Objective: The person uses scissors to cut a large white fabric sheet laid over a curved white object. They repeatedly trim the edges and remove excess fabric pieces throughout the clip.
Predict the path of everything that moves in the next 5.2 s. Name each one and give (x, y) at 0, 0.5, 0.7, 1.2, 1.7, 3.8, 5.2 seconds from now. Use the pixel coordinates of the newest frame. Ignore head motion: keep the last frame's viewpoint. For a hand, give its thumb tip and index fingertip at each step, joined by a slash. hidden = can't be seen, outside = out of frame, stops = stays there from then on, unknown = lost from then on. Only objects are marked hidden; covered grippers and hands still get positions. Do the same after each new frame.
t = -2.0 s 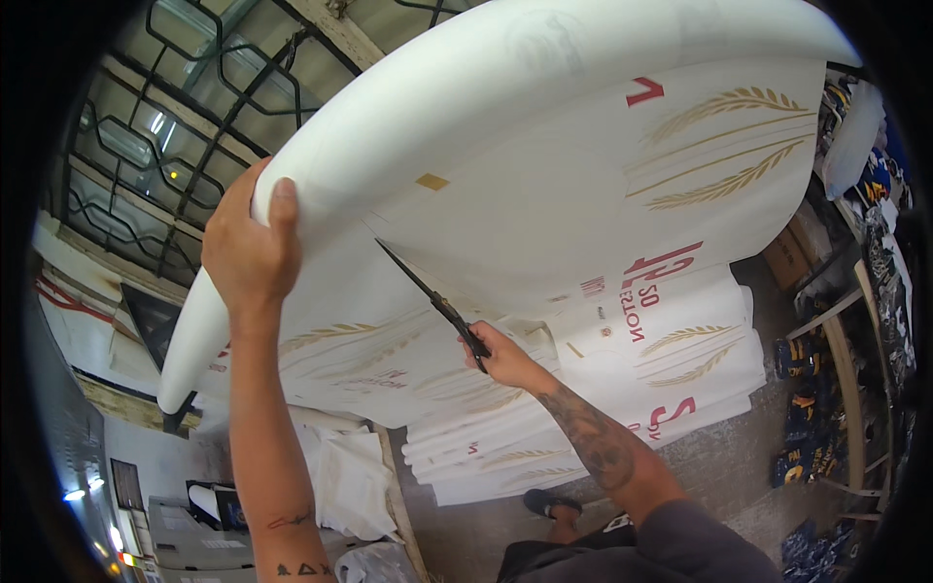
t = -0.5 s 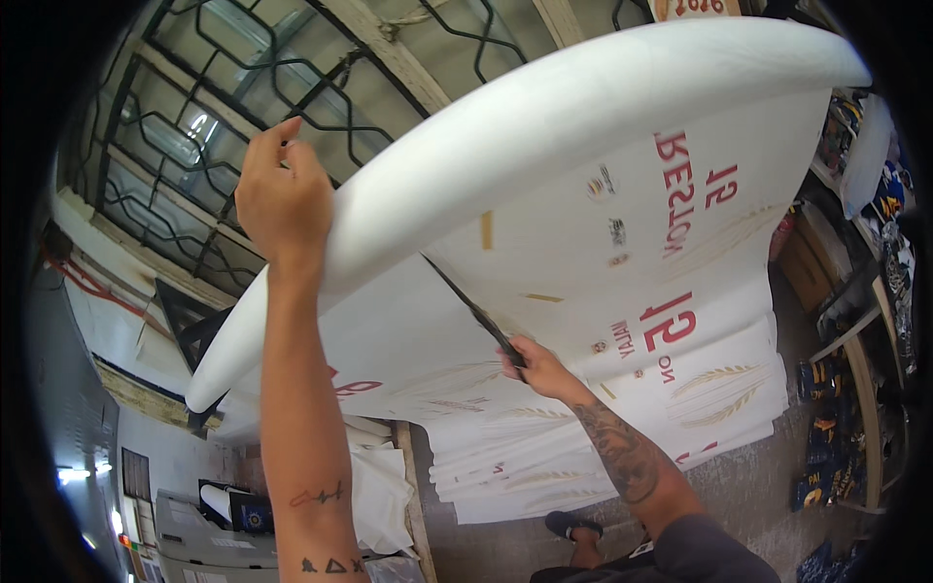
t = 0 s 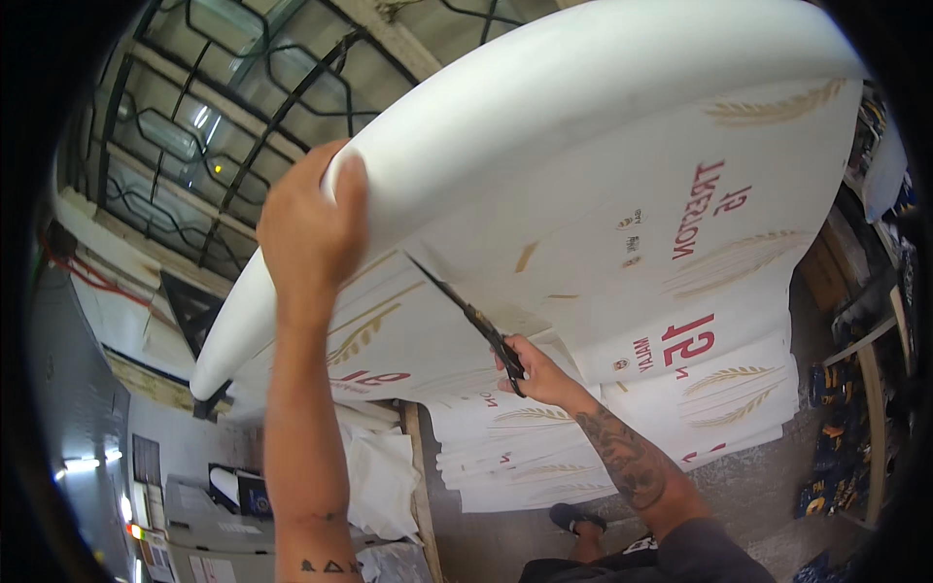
large roll of white printed sheet: (488, 109) (473, 120) (463, 136) (466, 127) (452, 137) (494, 132) (457, 124)
left hand: (349, 153)/(338, 138) (349, 208)/(334, 165) (329, 138)/(341, 140) (370, 186)/(336, 155) (420, 208)/(344, 158) (365, 177)/(341, 170) (317, 187)/(321, 174)

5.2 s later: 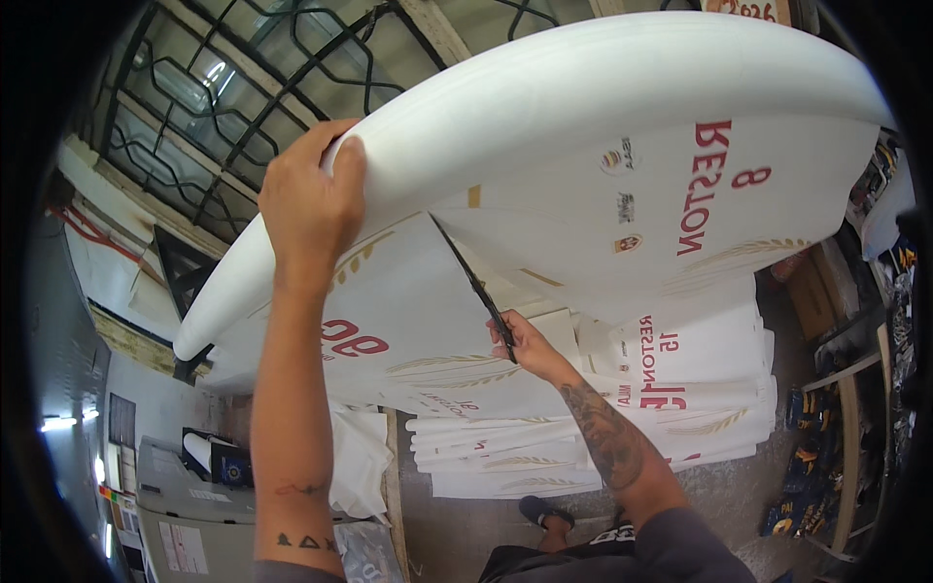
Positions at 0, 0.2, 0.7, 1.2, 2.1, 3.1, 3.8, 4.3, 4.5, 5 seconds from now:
black scissors: (478, 287) (482, 297) (477, 293) (471, 299) (454, 284) (491, 292) (501, 298) (512, 321) (496, 321) (495, 313)
large roll of white printed sheet: (488, 105) (482, 116) (475, 115) (497, 98) (511, 93) (448, 131) (450, 126) (470, 113) (461, 120) (430, 139)
left hand: (341, 146)/(343, 134) (341, 148)/(339, 138) (360, 114)/(345, 117) (395, 169)/(342, 122) (394, 181)/(343, 124) (328, 89)/(325, 115) (303, 99)/(316, 106) (385, 176)/(345, 126) (383, 172)/(352, 129) (385, 109)/(365, 112)
right hand: (486, 349)/(486, 325) (488, 355)/(487, 332) (484, 360)/(487, 336) (480, 365)/(485, 337) (469, 363)/(472, 327) (499, 366)/(502, 341) (508, 354)/(505, 331) (520, 377)/(523, 351) (504, 372)/(507, 352) (497, 382)/(498, 359)

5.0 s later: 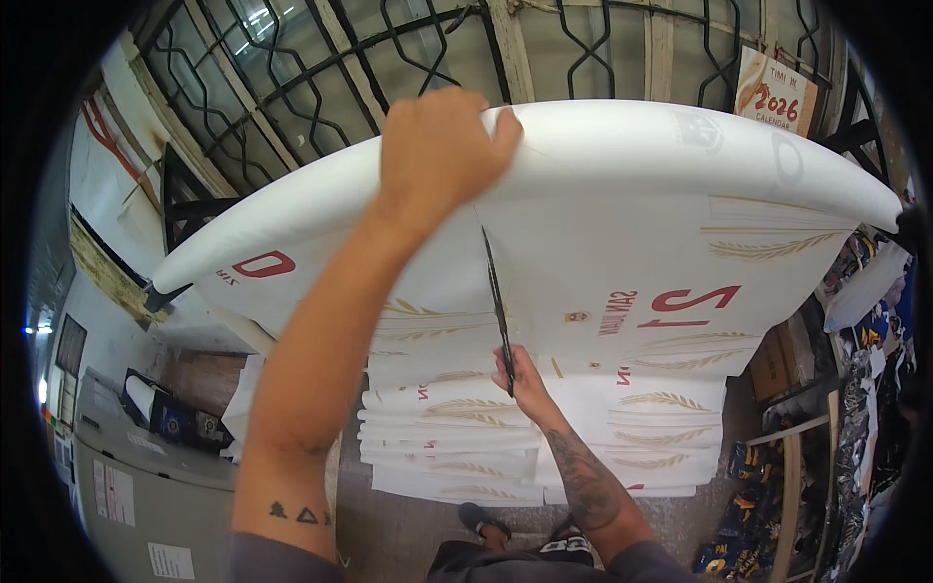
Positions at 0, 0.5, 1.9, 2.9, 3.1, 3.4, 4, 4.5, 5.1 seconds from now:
black scissors: (500, 313) (506, 311) (513, 309) (498, 307) (497, 296) (496, 299) (497, 329) (503, 295) (493, 285)
large roll of white printed sheet: (528, 149) (501, 155) (456, 164) (587, 132) (597, 124) (604, 125) (578, 122) (587, 131) (625, 125)
left hand: (505, 111)/(475, 104) (496, 80)/(479, 93) (475, 89)/(467, 110) (497, 125)/(475, 100) (496, 63)/(480, 74) (516, 97)/(497, 78) (520, 107)/(495, 95) (536, 133)/(507, 90) (492, 62)/(471, 80)
right hand: (490, 377)/(494, 356) (493, 370)/(500, 349) (503, 371)/(504, 348) (491, 364)/(493, 339) (494, 366)/(497, 341) (494, 367)/(499, 341) (492, 386)/(495, 360) (497, 363)/(502, 335) (491, 356)/(498, 331)

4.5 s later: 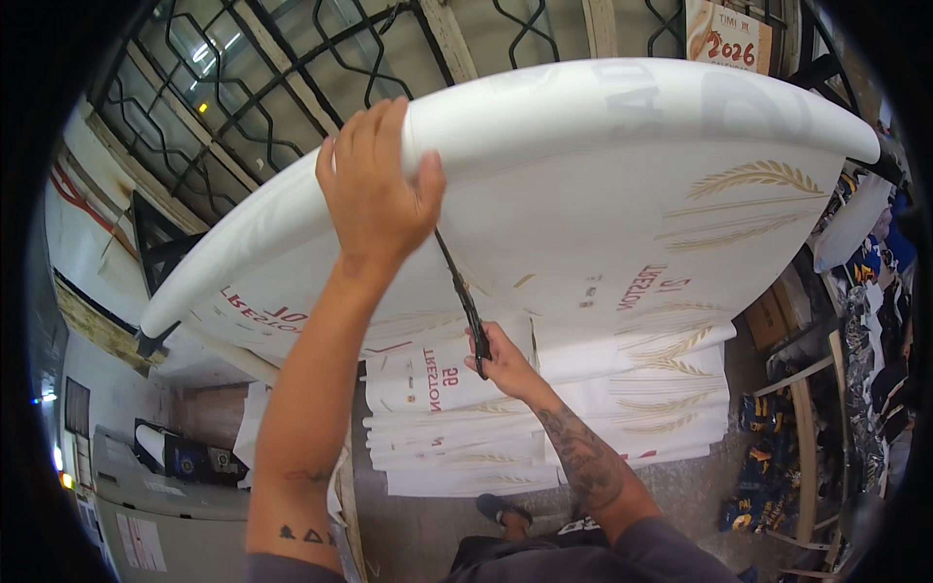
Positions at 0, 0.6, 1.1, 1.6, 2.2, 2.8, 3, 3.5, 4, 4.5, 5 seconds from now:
black scissors: (464, 296) (453, 287) (452, 276) (470, 290) (459, 294) (465, 280) (463, 277) (463, 273) (459, 293) (481, 301) (474, 301)
large roll of white printed sheet: (496, 124) (549, 104) (546, 93) (540, 112) (524, 117) (522, 112) (508, 112) (513, 107) (472, 127) (426, 132) (386, 151)
left hand: (440, 140)/(404, 102) (389, 75)/(378, 96) (413, 120)/(394, 96) (430, 144)/(403, 107) (428, 75)/(404, 91) (457, 144)/(412, 78) (418, 55)/(397, 49) (425, 128)/(398, 97) (401, 69)/(391, 88) (423, 99)/(398, 97) (422, 153)/(385, 111)
right hand: (468, 364)/(470, 335) (464, 358)/(466, 332) (466, 341)/(467, 315) (477, 355)/(479, 332) (473, 349)/(473, 325) (469, 335)/(475, 309) (473, 345)/(479, 319) (470, 324)/(474, 296) (469, 363)/(470, 337) (476, 358)/(477, 330) (469, 353)/(470, 328)

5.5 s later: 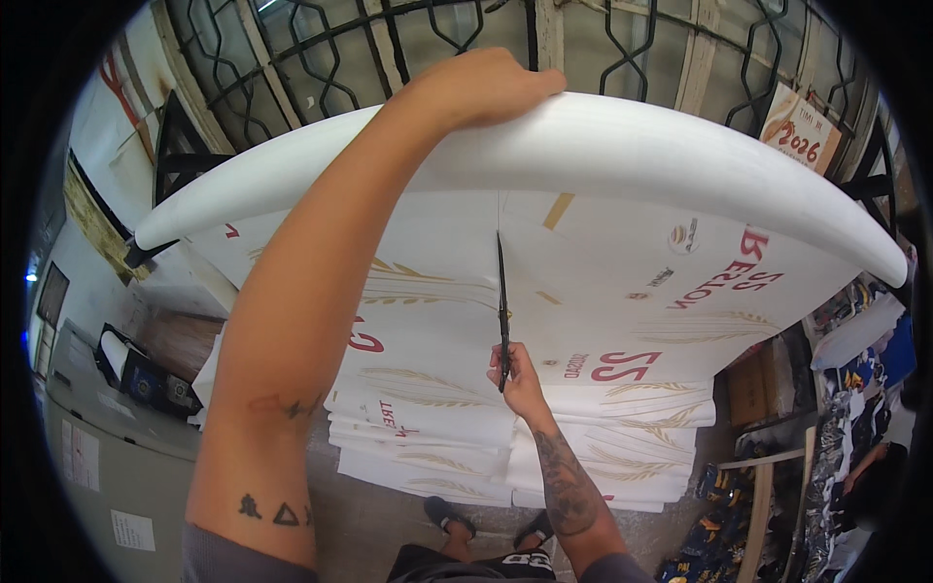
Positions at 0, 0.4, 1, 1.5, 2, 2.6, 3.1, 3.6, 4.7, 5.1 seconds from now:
black scissors: (503, 313) (502, 293) (514, 297) (504, 283) (501, 303) (494, 310) (479, 282) (469, 279) (474, 252) (475, 240)
large roll of white printed sheet: (528, 143) (516, 137) (518, 128) (540, 141) (552, 137) (566, 141) (628, 136) (617, 118) (621, 114) (573, 92)
left hand: (548, 85)/(514, 111) (560, 156)/(529, 93) (546, 127)/(523, 85) (530, 50)/(517, 44) (546, 139)/(518, 84) (527, 102)/(510, 86) (527, 56)/(482, 69) (493, 115)/(474, 72) (521, 83)/(495, 55) (491, 18)/(479, 37)
right hand: (480, 368)/(490, 339) (483, 336)/(490, 311) (492, 346)/(501, 323) (489, 355)/(496, 332) (485, 355)/(492, 330) (474, 373)/(481, 347) (470, 350)/(479, 325) (460, 335)/(468, 316) (475, 309)/(482, 284) (474, 310)/(477, 285)

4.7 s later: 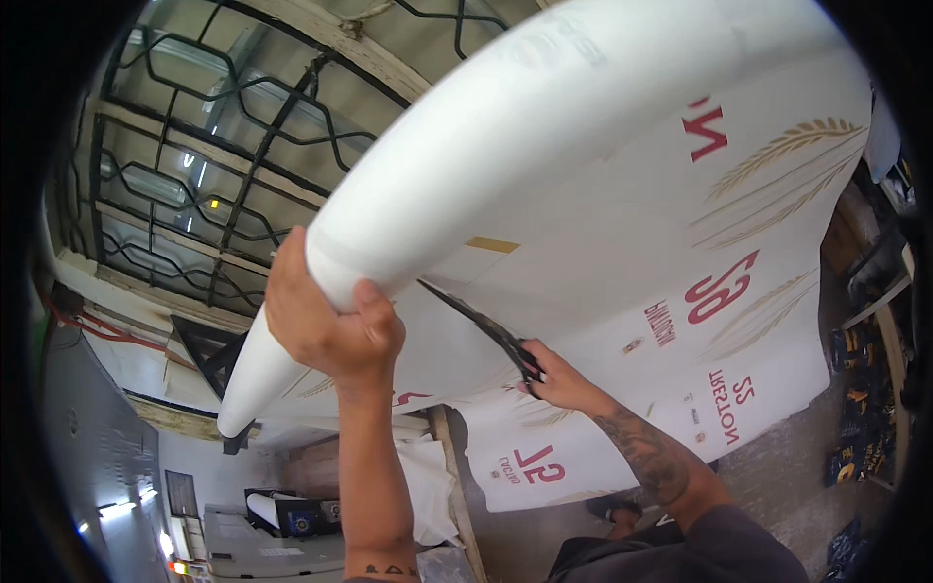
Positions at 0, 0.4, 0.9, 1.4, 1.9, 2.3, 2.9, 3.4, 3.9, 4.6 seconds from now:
black scissors: (490, 328) (484, 317) (482, 293) (455, 275) (456, 269) (457, 274) (449, 266) (462, 277) (443, 266) (452, 260)
large roll of white printed sheet: (488, 128) (431, 135) (414, 102) (416, 111) (410, 113) (398, 129) (387, 124) (382, 112) (373, 133) (343, 171)
left hand: (329, 244)/(299, 215) (270, 168)/(292, 181) (308, 195)/(298, 188) (355, 201)/(310, 175) (334, 186)/(312, 161) (307, 146)/(312, 163) (313, 170)/(306, 173) (337, 186)/(299, 168) (293, 144)/(302, 164) (338, 154)/(323, 157)
right hand: (521, 383)/(515, 354) (520, 385)/(510, 360) (515, 339)/(508, 317) (499, 323)/(487, 297) (493, 322)/(485, 299) (493, 331)/(486, 307) (493, 319)/(486, 293) (481, 319)/(483, 299) (474, 324)/(471, 299) (471, 314)/(469, 295)

